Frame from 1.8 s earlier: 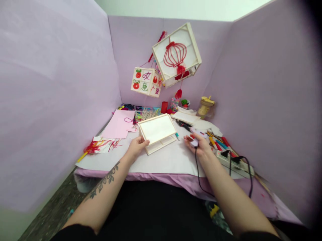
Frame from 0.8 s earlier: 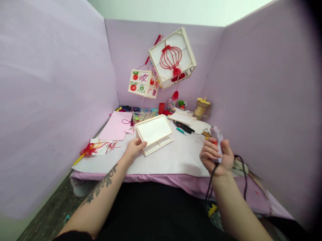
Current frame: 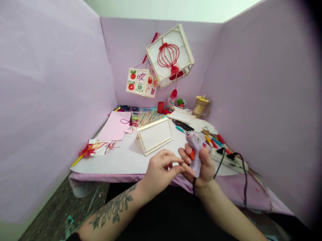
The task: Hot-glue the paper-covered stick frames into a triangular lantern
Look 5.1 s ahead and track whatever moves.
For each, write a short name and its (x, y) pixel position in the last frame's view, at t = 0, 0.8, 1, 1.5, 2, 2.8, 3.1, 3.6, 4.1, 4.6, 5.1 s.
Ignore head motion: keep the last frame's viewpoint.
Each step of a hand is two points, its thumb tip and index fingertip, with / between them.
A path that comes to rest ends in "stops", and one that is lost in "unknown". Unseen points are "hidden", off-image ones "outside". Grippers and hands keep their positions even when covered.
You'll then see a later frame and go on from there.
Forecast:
lavender hot glue gun: (196, 145) (190, 155) (190, 155) (187, 157) (189, 157) (194, 157) (192, 157) (199, 149) (201, 148) (201, 148) (198, 148)
left hand: (186, 168)/(186, 164) (150, 146)/(159, 146) (152, 147)/(161, 147) (169, 153)/(168, 151) (105, 135)/(107, 137) (121, 165)/(125, 165) (125, 156)/(128, 157) (123, 146)/(123, 148) (120, 146)/(119, 147) (97, 168)/(99, 166) (80, 161)/(81, 163)
right hand: (204, 150)/(190, 155) (196, 158)/(183, 164) (195, 159)/(182, 164) (190, 162)/(177, 169) (192, 160)/(180, 166) (197, 159)/(186, 164) (194, 159)/(184, 165) (198, 152)/(190, 153) (201, 150)/(194, 151) stops

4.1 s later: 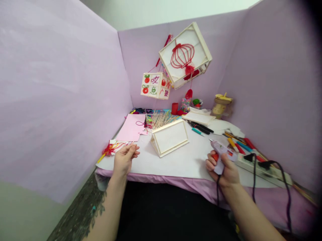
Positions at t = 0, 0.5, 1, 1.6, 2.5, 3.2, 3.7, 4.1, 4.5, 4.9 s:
lavender hot glue gun: (222, 152) (222, 152) (219, 151) (218, 151) (210, 150) (202, 143) (202, 142) (201, 143) (200, 143) (198, 144)
left hand: (136, 146)/(135, 147) (117, 165)/(119, 163) (104, 158)/(105, 160) (124, 162)/(123, 169) (155, 148)/(153, 146) (159, 150)/(159, 153) stops
right hand: (223, 154)/(214, 155) (223, 153)/(214, 155) (220, 154)/(213, 155) (221, 154)/(214, 156) (206, 149)/(202, 155) (197, 146)/(198, 152) (196, 146)/(199, 153) (196, 146)/(199, 153) (195, 147)/(198, 154) (194, 147)/(198, 156)

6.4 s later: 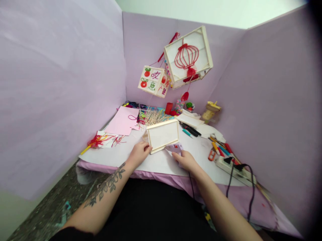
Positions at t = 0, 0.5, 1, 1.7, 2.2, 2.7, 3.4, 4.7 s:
lavender hot glue gun: (176, 149) (170, 150) (165, 153) (169, 153) (203, 147) (202, 142) (202, 147) (202, 147)
left hand: (151, 147)/(150, 151) (151, 147)/(151, 150) (148, 143)/(149, 146) (147, 142)/(149, 144) (151, 143)/(148, 147) (150, 141)/(149, 144) (150, 143)/(148, 146) (150, 145)/(146, 150)
right hand: (172, 153)/(174, 159) (166, 155)/(169, 160) (161, 158)/(163, 160) (166, 157)/(166, 163) (202, 148)/(194, 152) (196, 144)/(198, 148) (181, 137)/(177, 134) (181, 139)/(177, 134)

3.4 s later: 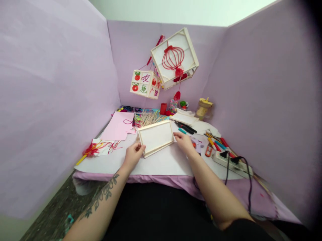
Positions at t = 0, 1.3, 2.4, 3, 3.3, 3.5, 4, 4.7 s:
left hand: (145, 146)/(144, 149) (146, 148)/(143, 153) (147, 150)/(142, 155) (146, 150)/(142, 155) (144, 148)/(141, 153) (138, 147)/(138, 147) (137, 153)/(136, 143) (137, 154)/(136, 145)
right hand: (176, 136)/(172, 134) (177, 139)/(172, 134) (176, 139)/(172, 134) (174, 138)/(171, 134) (174, 139)/(170, 137) (173, 143)/(169, 141) (172, 149)/(168, 140) (172, 149)/(169, 143)

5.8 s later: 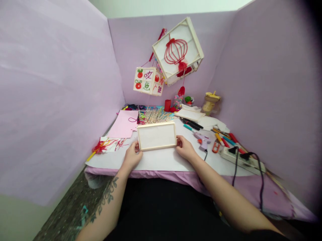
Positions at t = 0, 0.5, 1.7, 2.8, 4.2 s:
left hand: (141, 150)/(141, 142) (141, 148)/(142, 144) (141, 148)/(142, 146) (141, 149)/(142, 147) (134, 145)/(133, 143)
right hand: (178, 147)/(174, 138) (176, 143)/(176, 143) (176, 143)/(177, 144) (175, 143)/(177, 145) (189, 134)/(187, 133)

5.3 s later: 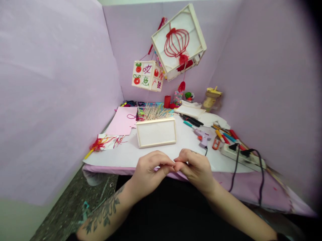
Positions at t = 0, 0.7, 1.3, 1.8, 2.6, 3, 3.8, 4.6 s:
triangular paper-covered stick frame: (156, 133) (156, 133) (156, 133) (156, 133) (156, 133) (160, 130) (161, 152) (161, 152)
left hand: (173, 167)/(176, 168) (168, 166)/(168, 172) (155, 162)/(151, 163) (103, 167)/(102, 171) (137, 143)/(138, 142) (138, 131)/(138, 128) (146, 140)/(144, 138) (146, 138)/(146, 139)
right hand: (174, 167)/(176, 166) (170, 162)/(175, 167) (203, 183)/(183, 173) (182, 164)/(176, 171) (175, 138)/(174, 139) (182, 126)/(179, 123) (173, 139)/(172, 135) (172, 136)/(171, 138)

